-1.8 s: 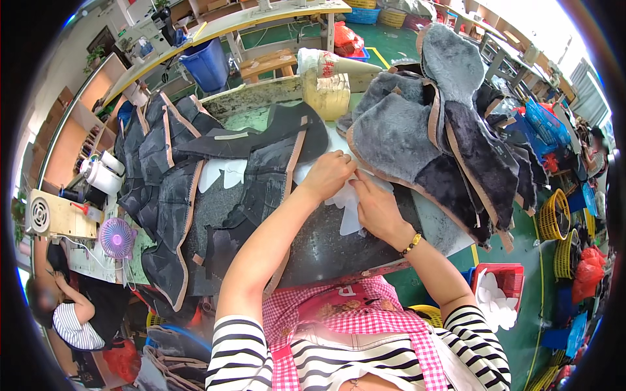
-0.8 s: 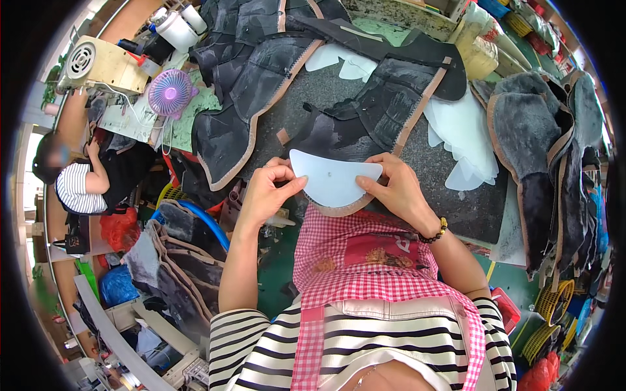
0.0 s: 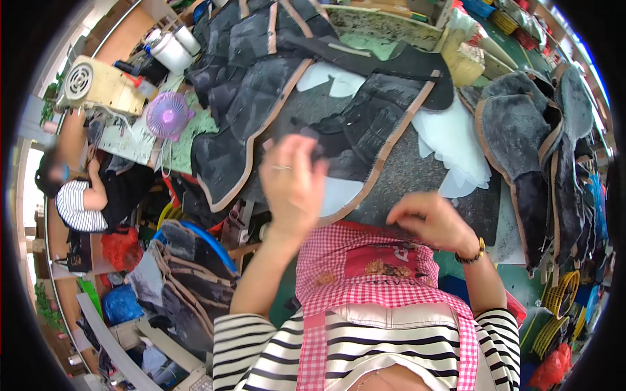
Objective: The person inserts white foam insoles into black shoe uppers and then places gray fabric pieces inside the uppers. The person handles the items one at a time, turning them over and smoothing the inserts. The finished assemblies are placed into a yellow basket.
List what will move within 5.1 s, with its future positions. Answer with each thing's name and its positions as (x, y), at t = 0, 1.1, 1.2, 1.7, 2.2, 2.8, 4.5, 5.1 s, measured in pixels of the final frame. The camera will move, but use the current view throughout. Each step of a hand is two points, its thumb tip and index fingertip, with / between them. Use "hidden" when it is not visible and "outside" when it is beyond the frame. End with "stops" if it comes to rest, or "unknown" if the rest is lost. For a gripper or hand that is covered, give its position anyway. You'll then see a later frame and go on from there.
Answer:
black shoe upper with tan trim: (362, 132) (362, 132) (362, 132) (362, 132) (362, 132) (386, 168) (372, 168) (375, 168)
gray fur lining with black backing: (381, 61) (374, 50) (371, 54) (315, 29) (309, 36) stops
white rounded heel insert: hidden hidden hidden (386, 99) (390, 96) (461, 161) (395, 196) (387, 187)
left hand: (324, 163)/(311, 136) (319, 62)/(332, 44) (321, 54)/(330, 44) (257, 61)/(259, 46) (370, 84)/(385, 74) (384, 212)/(407, 185) (371, 213)/(379, 197) (367, 207)/(377, 197)
right hand: (402, 226)/(393, 218) (391, 90)/(385, 73) (395, 95)/(388, 75) (397, 81)/(404, 69) (405, 79)/(406, 79) (485, 188)/(487, 169) (398, 218)/(405, 207) (390, 214)/(399, 207)

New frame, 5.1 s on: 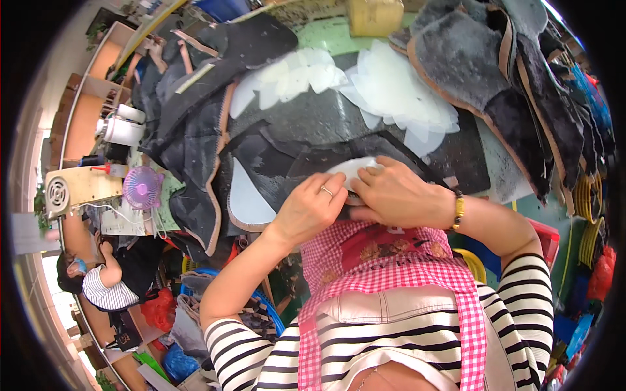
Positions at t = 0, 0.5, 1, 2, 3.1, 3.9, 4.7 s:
black shoe upper with tan trim: (318, 166) (380, 257) (371, 46) (298, 261) (245, 296) (233, 307) (284, 324)
gray fur lining with black backing: (220, 68) (220, 68) (220, 68) (321, 140) (247, 192) (223, 210) (266, 234)
left hand: (333, 202)/(339, 189) (347, 231)/(347, 203) (338, 47)/(337, 38) (273, 203)/(253, 191) (227, 210)/(244, 240) (264, 262)/(266, 239) (304, 287)/(299, 268)
right hand: (358, 201)/(366, 190) (369, 233)/(372, 200) (419, 69)/(377, 42) (433, 199)/(388, 177) (322, 233)/(283, 226) (317, 214)/(266, 176) (338, 266)/(318, 236)

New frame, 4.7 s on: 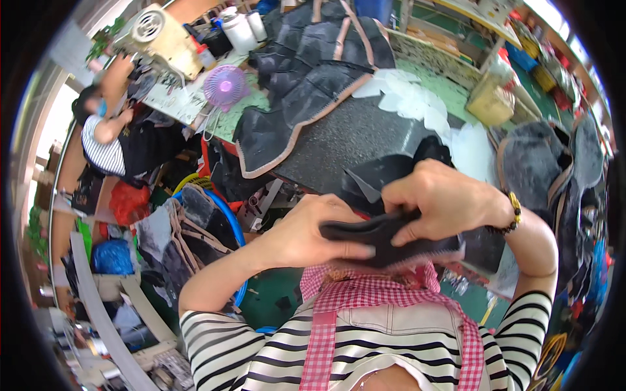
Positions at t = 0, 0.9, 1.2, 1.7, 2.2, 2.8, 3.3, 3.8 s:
black shoe upper with tan trim: (391, 244) (415, 241) (405, 247) (394, 228) (407, 243) (401, 248) (403, 257) (391, 255)
gray fur lining with black backing: (381, 181) (395, 156) (400, 187) (403, 157) (417, 183) (421, 194) (433, 205) (412, 206)
left hand: (356, 249)/(361, 232) (368, 232)/(373, 205) (382, 242)/(387, 218) (386, 204)/(384, 191) (402, 236)/(402, 211) (400, 226)/(404, 204) (409, 235)/(412, 218) (412, 213)/(399, 207)
right hand: (406, 242)/(403, 212) (408, 224)/(401, 195) (423, 222)/(403, 172) (448, 200)/(430, 132) (441, 196)/(443, 178) (444, 186)/(445, 168) (437, 214)/(435, 190) (429, 229)/(448, 207)

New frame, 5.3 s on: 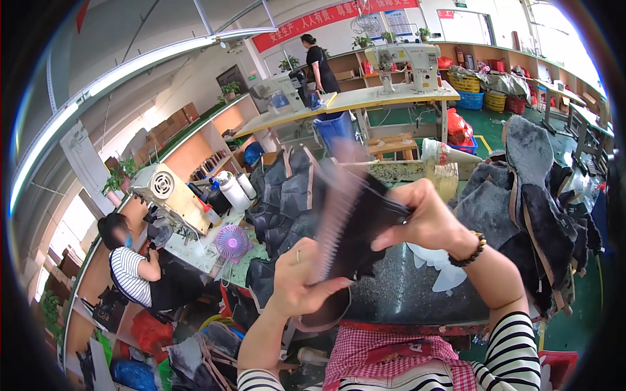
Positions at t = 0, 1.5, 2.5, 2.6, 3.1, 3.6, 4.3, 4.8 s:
black shoe upper with tan trim: (347, 230) (381, 279) (387, 279) (377, 266) (367, 274) (365, 285) (352, 222) (345, 231)
gray fur lining with black backing: (377, 220) (383, 295) (374, 304) (379, 300) (372, 310) (371, 312) (344, 266) (370, 248)
left hand: (350, 280)/(340, 266) (353, 286)/(347, 281) (365, 284)/(355, 278) (368, 285)/(353, 281) (368, 293)/(346, 295) (362, 294)/(343, 288) (292, 265)/(289, 259) (362, 280)/(358, 281)
right hand: (377, 249)/(376, 229) (393, 277)/(397, 268) (397, 278)/(417, 268) (404, 276)/(419, 260) (392, 280)/(381, 263) (404, 280)/(386, 280) (364, 217)/(349, 207) (409, 269)/(417, 258)

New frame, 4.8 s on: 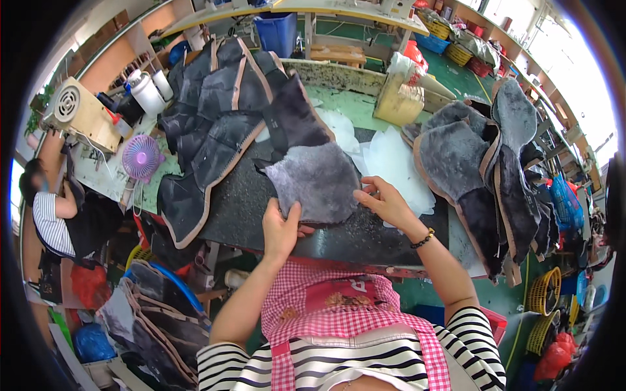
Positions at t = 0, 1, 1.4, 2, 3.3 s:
black shoe upper with tan trim: (279, 137) (282, 138) (299, 153) (297, 213) (318, 229)
gray fur lining with black backing: (308, 161) (306, 162) (297, 166) (262, 206) (322, 226)
left hand: (298, 202)/(292, 202) (295, 230)/(312, 211) (271, 244)/(283, 231) (245, 257)/(252, 242) (317, 248)/(303, 224)
right hand: (355, 194)/(363, 181) (335, 195)/(346, 173) (352, 167)/(334, 142) (342, 192)/(320, 187) (330, 242)/(334, 223)

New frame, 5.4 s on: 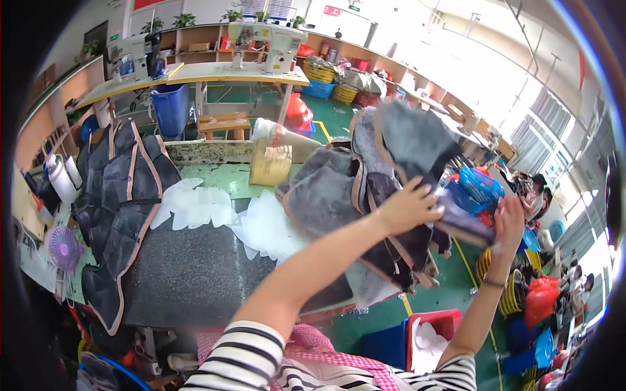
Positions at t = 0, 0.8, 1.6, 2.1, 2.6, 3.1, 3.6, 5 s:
black shoe upper with tan trim: (440, 181) (395, 177) stops
gray fur lining with black backing: (430, 161) (386, 155) stops
black shoe upper with tan trim: (115, 254) (121, 241) (183, 243) (183, 243) (183, 243) (183, 243) (183, 243) (214, 281)
white crescent-shaped insert: hidden hidden (265, 232) (263, 230) (195, 288) (184, 307) (169, 293) (140, 285)
left hand: (425, 216)/(436, 210) (128, 260)/(122, 255) (249, 238)/(246, 215) (248, 253)/(250, 230) (171, 284)/(168, 289) (166, 309)/(157, 308) (179, 303)/(178, 306) (209, 279)/(203, 260)
right hand: (505, 214)/(511, 199) (292, 289)/(284, 281) (282, 245)/(280, 225) (268, 224)/(267, 216) (213, 279)/(218, 279) (198, 295)/(205, 284) (193, 286)/(194, 283) (258, 230)/(261, 234)

